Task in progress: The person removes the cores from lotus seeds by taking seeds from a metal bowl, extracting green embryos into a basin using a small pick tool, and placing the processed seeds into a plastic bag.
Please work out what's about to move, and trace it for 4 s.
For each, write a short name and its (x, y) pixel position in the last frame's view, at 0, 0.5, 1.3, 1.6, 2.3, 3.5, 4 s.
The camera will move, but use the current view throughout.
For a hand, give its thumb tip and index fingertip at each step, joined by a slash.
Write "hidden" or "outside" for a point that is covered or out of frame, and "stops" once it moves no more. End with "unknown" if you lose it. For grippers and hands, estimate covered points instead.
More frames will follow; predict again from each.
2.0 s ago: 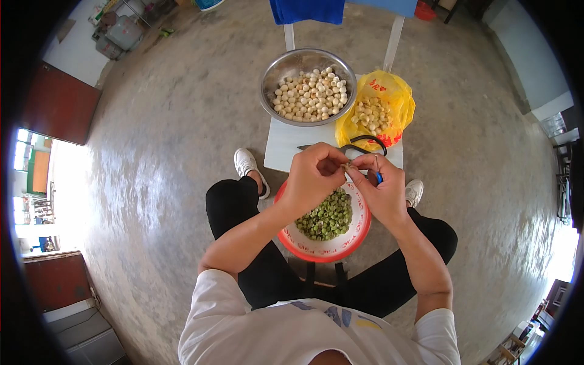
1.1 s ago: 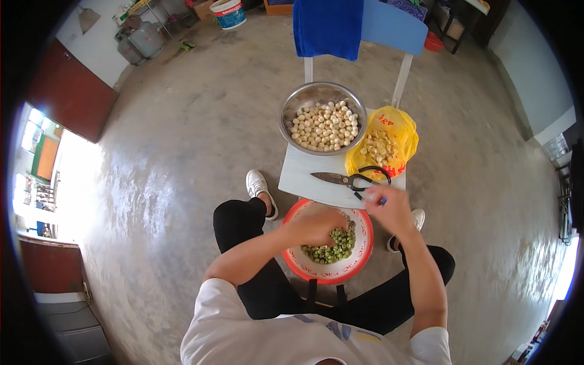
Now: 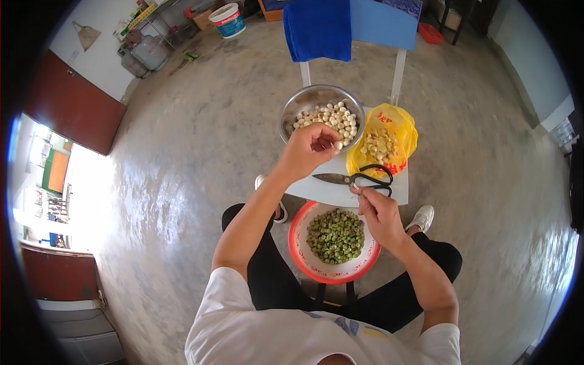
pale lotus seed: (339, 145) (338, 170) (340, 170) (342, 171) (346, 175) (357, 190) (360, 191)
left hand: (336, 152)/(338, 141) (329, 166)/(339, 159) (334, 166)/(346, 164) (336, 167)/(347, 165) (344, 175)/(352, 172) (356, 197)/(359, 179) (353, 194)/(357, 181)
right hand: (362, 199)/(355, 190) (358, 200)/(354, 197) (350, 198)/(349, 199) (350, 195)/(350, 196) (351, 196)/(348, 192) (359, 198)/(357, 192) (360, 196)/(360, 193)

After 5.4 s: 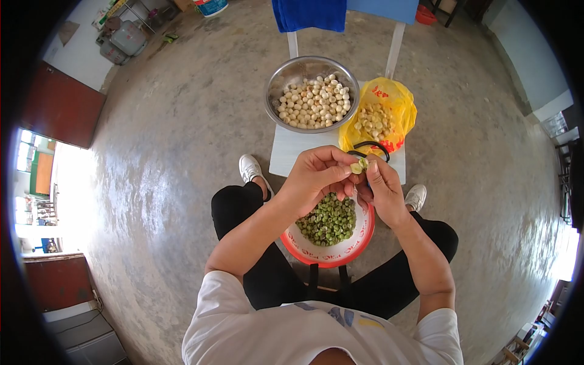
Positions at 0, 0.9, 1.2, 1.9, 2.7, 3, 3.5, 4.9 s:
small blue-handled pick tool: (368, 184) (387, 187) hidden hidden (356, 173) (354, 169) (350, 164) (352, 163)
pale lotus seed: (360, 166) (376, 110) hidden hidden hidden hidden hidden hidden
pale lotus seed: hidden hidden hidden hidden (340, 136) (337, 140) (343, 144) (346, 148)
left hand: (347, 167)/(353, 163) (379, 118)/(378, 107) (306, 84)/(304, 79) (308, 104)/(310, 97) (332, 134)/(346, 134) (333, 137)/(348, 134) (336, 141)/(348, 143) (344, 148)/(353, 145)
right hand: (373, 160)/(358, 177) (371, 184)/(374, 181) (346, 208)/(351, 200) (351, 217)/(335, 202) (362, 173)/(358, 160) (353, 188)/(341, 169) (355, 174)/(353, 173) (355, 176)/(354, 172)

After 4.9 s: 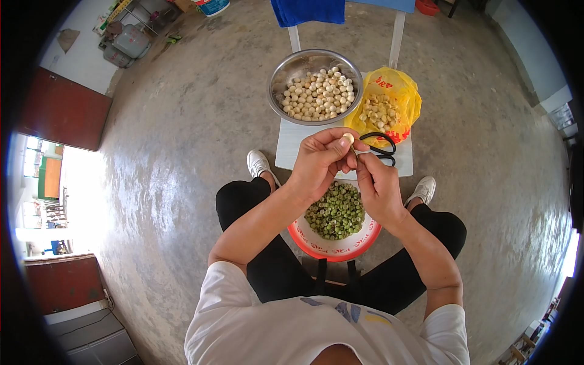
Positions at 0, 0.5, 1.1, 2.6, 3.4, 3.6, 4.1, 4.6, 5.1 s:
small blue-handled pick tool: (356, 153) (358, 161) hidden hidden hidden hidden hidden (374, 189) hidden
pale lotus seed: (349, 139) (353, 145) (364, 154) (368, 164) (366, 171) (368, 168) (365, 175) stops
left hand: (347, 138)/(356, 135) (353, 148)/(360, 139) (363, 159)/(372, 146) (363, 171)/(365, 158) (363, 174)/(357, 169) (367, 172)/(359, 167) (367, 184)/(359, 169) (366, 179)/(367, 171) (363, 176)/(361, 171)
right hand: (359, 166)/(358, 162) (357, 169)/(353, 172) (362, 167)/(358, 163) (369, 168)/(367, 166) (364, 172)/(368, 177) (367, 174)/(366, 182) (373, 174)/(357, 177) (380, 170)/(367, 182) (372, 175)/(368, 185)

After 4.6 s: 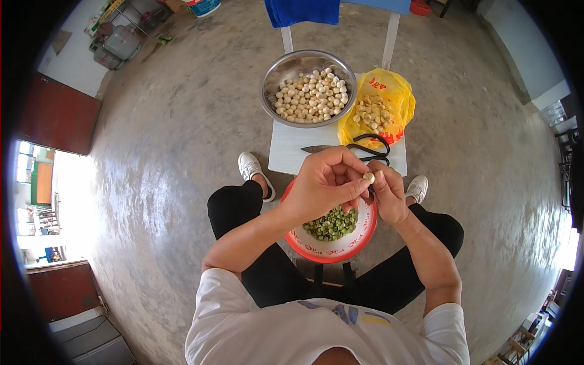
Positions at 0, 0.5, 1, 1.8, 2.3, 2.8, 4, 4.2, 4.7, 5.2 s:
small blue-handled pick tool: (371, 193) hidden hidden hidden (375, 178) (363, 173) (385, 177) (385, 176) (402, 168) (401, 186)
pale lotus seed: (369, 178) (367, 178) (370, 173) (368, 170) (365, 160) (356, 157) (362, 161) (361, 163) (362, 156) (375, 165)
left hand: (364, 183)/(365, 174) (361, 180)/(358, 175) (360, 177)/(362, 169) (361, 170)/(357, 167) (363, 166)/(363, 158) (352, 162)/(350, 160) (359, 165)/(359, 160) (357, 161)/(359, 159) (356, 154)/(361, 151) (370, 159)/(375, 160)
right hand: (377, 173)/(364, 185) (370, 179)/(365, 188) (369, 175)/(371, 181) (379, 166)/(362, 184) (378, 149)/(371, 185) (374, 157)/(369, 166) (369, 169)/(369, 152) (369, 169)/(368, 152) (375, 165)/(371, 153) (385, 176)/(389, 165)

